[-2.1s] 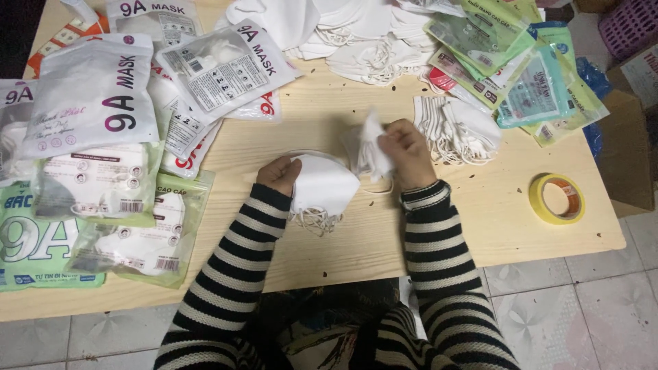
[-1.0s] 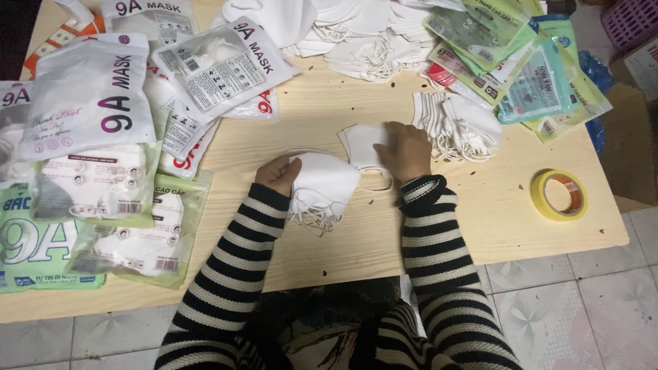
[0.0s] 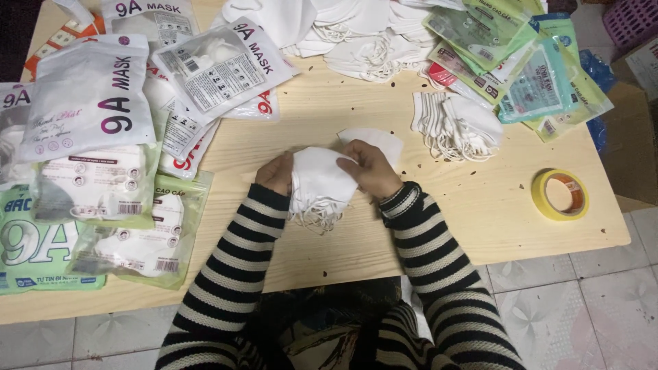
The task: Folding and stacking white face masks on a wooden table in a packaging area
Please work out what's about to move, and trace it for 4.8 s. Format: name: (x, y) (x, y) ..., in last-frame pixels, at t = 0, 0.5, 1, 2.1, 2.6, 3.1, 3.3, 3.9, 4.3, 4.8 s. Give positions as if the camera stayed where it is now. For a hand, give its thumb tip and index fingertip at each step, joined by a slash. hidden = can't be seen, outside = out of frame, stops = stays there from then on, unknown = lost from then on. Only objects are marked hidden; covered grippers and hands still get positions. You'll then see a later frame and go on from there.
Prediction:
stack of white masks: (320, 193) (323, 185) (323, 185) (333, 158) (363, 152) stops
white face mask: (374, 142) (363, 145) (376, 125) (262, 143) (311, 165) (314, 168) (308, 169) (307, 171) (298, 172) (305, 172)
left hand: (296, 147)/(299, 152) (298, 155)/(300, 153) (298, 165)/(293, 144) (212, 137)/(217, 139) (257, 149)/(261, 146) (260, 149)/(265, 148) (257, 153)/(260, 150) (263, 153)/(269, 152) (262, 161)/(266, 162) (267, 157)/(270, 154)
right hand: (340, 157)/(340, 156) (374, 147)/(382, 128) (394, 124)/(397, 121) (306, 189)/(305, 172) (382, 119)/(380, 114) (391, 114)/(393, 91) (391, 109)/(392, 91) (395, 87)/(393, 86) (396, 91)/(402, 86) (351, 158)/(363, 121)

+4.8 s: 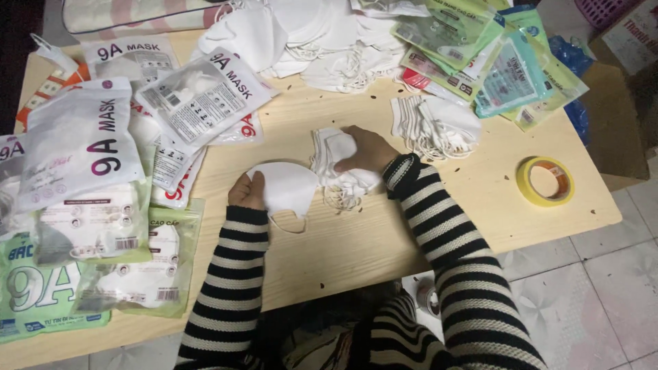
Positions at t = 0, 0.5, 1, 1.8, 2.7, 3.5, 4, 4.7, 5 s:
stack of white masks: (341, 164) (388, 139) (366, 126) stops
white face mask: (286, 187) (302, 192) (305, 184) hidden hidden hidden hidden hidden hidden
white face mask: hidden hidden (384, 126) (330, 191) hidden hidden hidden hidden hidden
white face mask: hidden hidden hidden (393, 130) (385, 127) (333, 182) (326, 188) hidden hidden
left hand: (255, 177)/(257, 173) (273, 175)/(278, 176) (278, 167)/(281, 163) (303, 171)/(313, 176) (291, 164)/(294, 175) (292, 164)/(297, 167) (298, 167)/(303, 167) (293, 167)/(295, 164) (293, 168)/(296, 166)
right hand: (333, 168)/(341, 131) (388, 133)/(395, 108) (389, 132)/(393, 110) (320, 181)/(325, 173) (384, 139)/(403, 107) (328, 162)/(328, 146) (326, 167)/(325, 156) (390, 134)/(401, 108) (390, 142)/(400, 117)

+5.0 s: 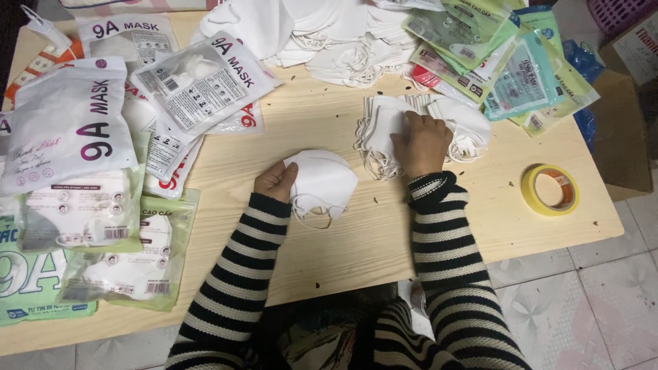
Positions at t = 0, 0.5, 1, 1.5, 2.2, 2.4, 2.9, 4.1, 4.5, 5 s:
white face mask: (390, 123) (389, 124) (384, 135) (321, 180) hidden hidden hidden hidden hidden hidden
white face mask: hidden hidden hidden (399, 121) (399, 121) (389, 124) (382, 128) (330, 182) hidden hidden
white face mask: hidden hidden hidden hidden hidden hidden hidden (386, 123) (379, 130) (331, 184)
right hand: (395, 140)/(408, 114) (397, 138)/(409, 120) (389, 126)/(391, 122) (328, 175)/(322, 159) (369, 135)/(373, 124) (389, 139)/(407, 112) (399, 123)/(400, 118) (394, 141)/(406, 114) (391, 125)/(397, 120) (330, 175)/(333, 161)

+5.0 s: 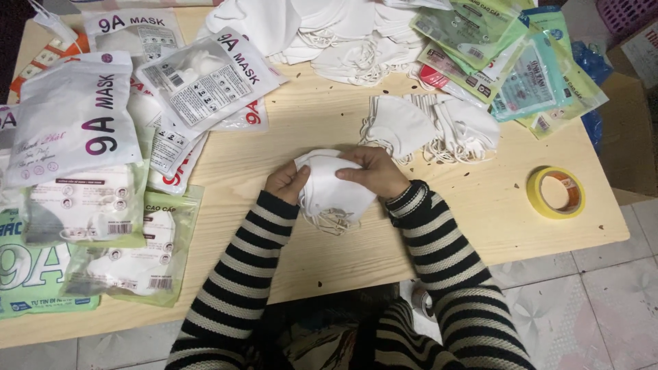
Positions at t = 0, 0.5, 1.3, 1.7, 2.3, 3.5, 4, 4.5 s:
stack of white masks: (327, 191) (332, 185) (325, 179) (323, 183) (323, 176) (324, 175) (322, 181) (325, 176)
white face mask: (402, 122) (402, 122) (376, 127) (326, 167) hidden hidden hidden hidden
white face mask: hidden hidden hidden (396, 118) (396, 118) (392, 122) (323, 167) hidden
left hand: (308, 164)/(313, 156) (308, 167)/(310, 160) (294, 160)/(296, 154) (291, 158)/(295, 153) (294, 157)/(296, 151) (297, 156)/(295, 152) (293, 157)/(294, 152) (299, 158)/(296, 149)
right hand: (335, 174)/(337, 160) (363, 145)/(374, 125) (392, 125)/(404, 109) (340, 154)/(344, 139) (396, 127)/(403, 113) (410, 120)/(413, 117) (340, 157)/(343, 150) (391, 127)/(405, 107)

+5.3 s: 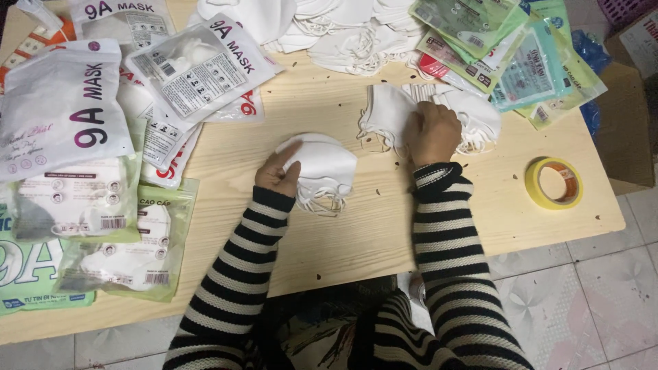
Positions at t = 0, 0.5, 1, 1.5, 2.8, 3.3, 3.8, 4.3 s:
stack of white masks: (322, 168) (320, 169) (321, 170) (323, 173) (321, 170) (319, 173) (314, 179) (314, 171)
white face mask: (391, 110) (384, 114) (323, 163) hidden hidden hidden hidden hidden
white face mask: hidden hidden (398, 110) (388, 111) (325, 163) hidden hidden hidden
white face mask: hidden hidden hidden hidden (383, 112) (384, 110) (324, 153) (319, 161)
left hand: (303, 151)/(297, 143) (299, 163)/(302, 152) (292, 157)/(296, 161) (295, 158)/(297, 163) (296, 155)/(296, 153) (294, 152)/(293, 147) (274, 142)/(278, 140) (281, 143)/(290, 149)
right hand: (413, 117)/(418, 108) (415, 108)/(415, 105) (342, 139)/(345, 130) (403, 125)/(415, 100) (392, 129)/(410, 99) (408, 108)/(411, 104) (355, 133)/(359, 129) (345, 142)/(349, 139)

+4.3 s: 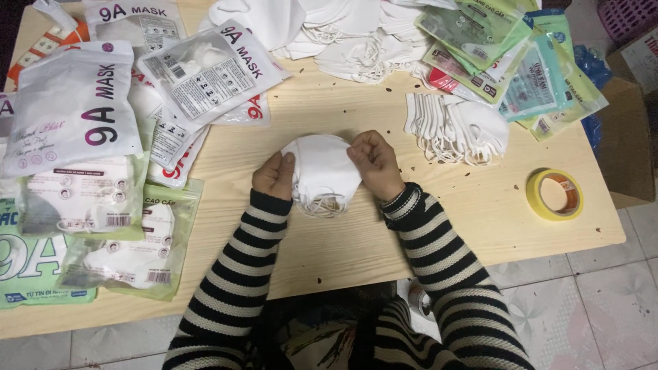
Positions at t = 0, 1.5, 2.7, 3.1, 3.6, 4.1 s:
stack of white masks: (322, 173) (322, 166) (361, 145) stops
small bunch of white masks: hidden (270, 151) (311, 173) (302, 171) (312, 170) (315, 172)
white face mask: hidden hidden (364, 139) (338, 152) (314, 164) hidden
left hand: (287, 146)/(297, 153) (254, 148)/(260, 152) (284, 152)/(285, 150) (282, 150)/(285, 147) (286, 151)/(284, 147) (289, 151)/(284, 146)
right hand: (350, 147)/(353, 144) (290, 213)/(285, 184) (371, 135)/(380, 126) (341, 144)/(352, 135) (351, 141)/(353, 136) (362, 147)/(384, 109)

